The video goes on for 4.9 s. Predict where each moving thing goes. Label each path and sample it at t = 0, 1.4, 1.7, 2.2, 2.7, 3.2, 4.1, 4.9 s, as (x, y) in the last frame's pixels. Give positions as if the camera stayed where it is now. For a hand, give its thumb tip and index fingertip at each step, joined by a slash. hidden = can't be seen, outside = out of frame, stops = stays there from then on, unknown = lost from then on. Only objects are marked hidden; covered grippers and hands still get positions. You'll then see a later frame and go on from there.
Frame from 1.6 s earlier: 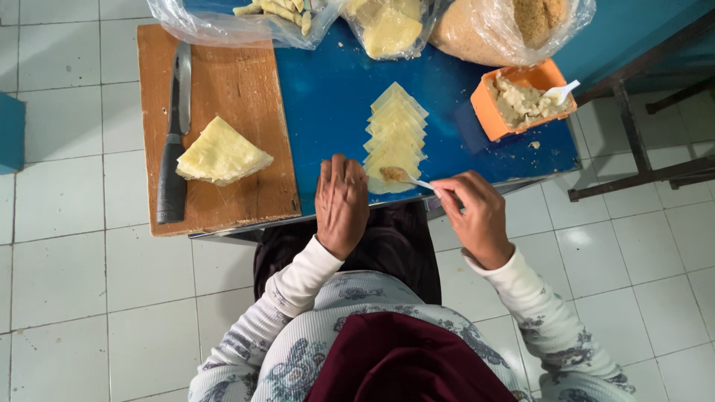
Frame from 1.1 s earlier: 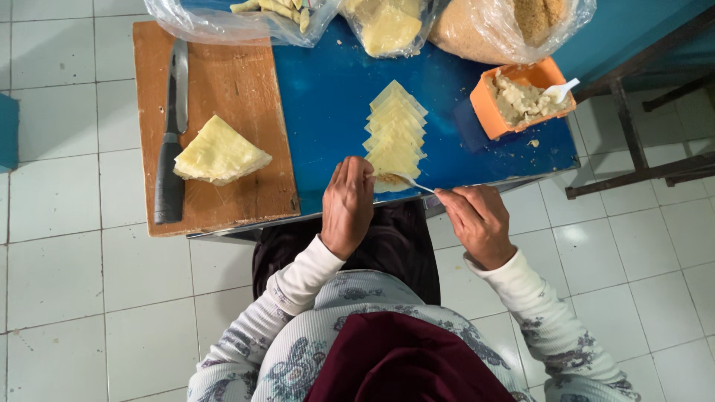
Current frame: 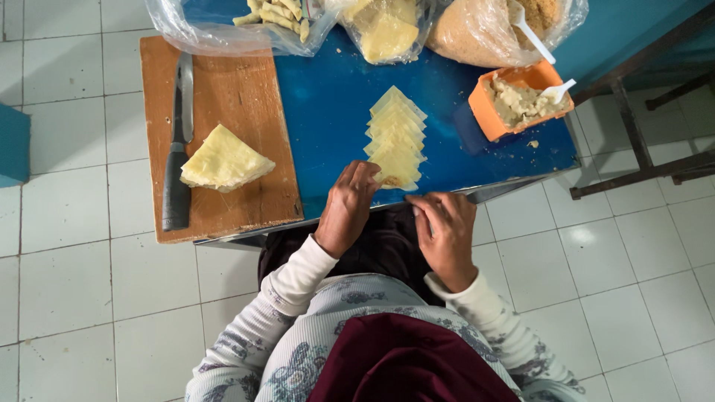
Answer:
left hand: (377, 182)/(376, 169) (378, 174)/(384, 172) (376, 186)/(385, 174) (386, 169)/(382, 172) (384, 164)/(380, 169) (387, 164)/(380, 168) (374, 182)/(371, 164) (363, 171)/(372, 158)
right hand: (416, 207)/(411, 196) (404, 176)/(396, 169) (405, 177)/(396, 167) (407, 172)/(403, 167) (408, 182)/(406, 173) (414, 189)/(403, 188) (398, 183)/(410, 163) (392, 181)/(400, 170)

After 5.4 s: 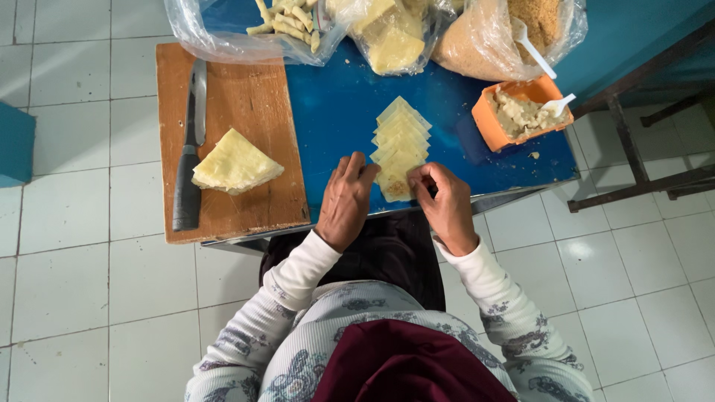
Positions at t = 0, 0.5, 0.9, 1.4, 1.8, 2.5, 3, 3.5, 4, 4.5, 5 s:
left hand: (366, 181)/(372, 165) (373, 179)/(373, 170) (377, 201)/(382, 184) (393, 212)/(388, 185) (385, 182)/(384, 180) (392, 189)/(389, 182) (372, 180)/(374, 170) (370, 170)/(371, 172) (366, 171)/(372, 168) (374, 174)/(385, 165) (374, 176)/(386, 163)
right hand: (413, 179)/(416, 178) (415, 183)/(412, 173) (421, 202)/(423, 188) (410, 195)/(405, 185) (407, 177)/(406, 172) (402, 191)/(398, 181) (418, 179)/(416, 175) (416, 179)/(421, 179) (420, 184)/(426, 183) (407, 173)/(414, 168) (402, 179)/(407, 176)

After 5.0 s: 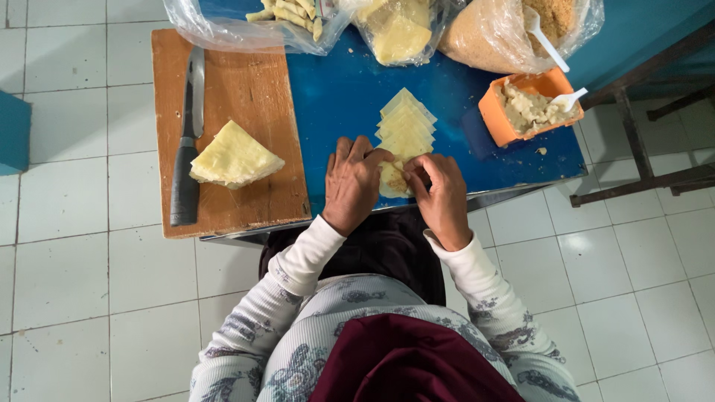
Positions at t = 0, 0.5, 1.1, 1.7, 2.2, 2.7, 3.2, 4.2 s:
yellow pastry wrapper with brown filling: (394, 181) (403, 181) (405, 181) (408, 179) (412, 184) (418, 201) (453, 177) (451, 174)
left hand: (376, 169)/(389, 156) (376, 165)/(387, 157) (387, 172)/(382, 169) (388, 171)/(381, 174) (395, 178)/(390, 175) (407, 194)/(406, 187) (432, 175)/(436, 167) (440, 196)/(444, 179)
right hand: (405, 173)/(410, 169) (416, 172)/(421, 168) (432, 181)/(433, 164) (430, 190)/(436, 171) (435, 193)/(441, 176) (441, 203)/(448, 190) (473, 179)/(485, 162) (464, 184)/(459, 175)

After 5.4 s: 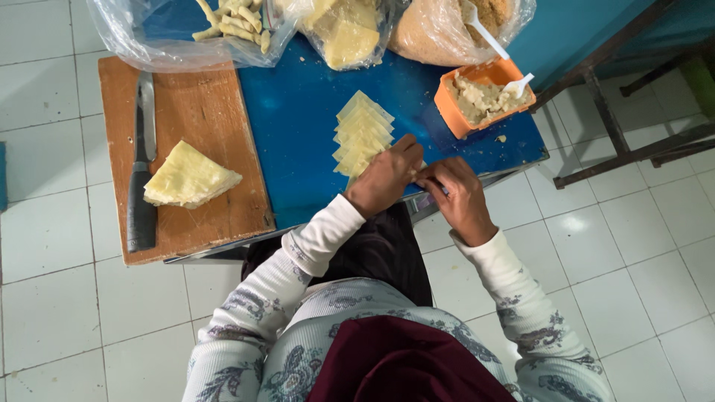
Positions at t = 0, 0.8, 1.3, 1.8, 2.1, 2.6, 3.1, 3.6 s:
white plastic spoon: (487, 35) (487, 35) (487, 35) (487, 35) (484, 27) (489, 31) (500, 40) (479, 91)
yellow pastry wrapper with brown filling: (420, 174) (420, 163) (417, 152) hidden hidden hidden hidden hidden
left hand: (415, 172)/(413, 166) (413, 170)/(413, 160) (375, 171)/(373, 157) (351, 181)/(335, 169) (364, 191)/(347, 182) (356, 181)/(347, 183) (352, 182)/(346, 169) (353, 182)/(343, 165)
right hand: (420, 181)/(424, 175) (430, 175)/(424, 164) (423, 165)/(420, 137) (360, 3)/outside (495, 38)/(492, 30) (503, 46)/(510, 36) (519, 52)/(517, 47) (506, 117)/(505, 107)

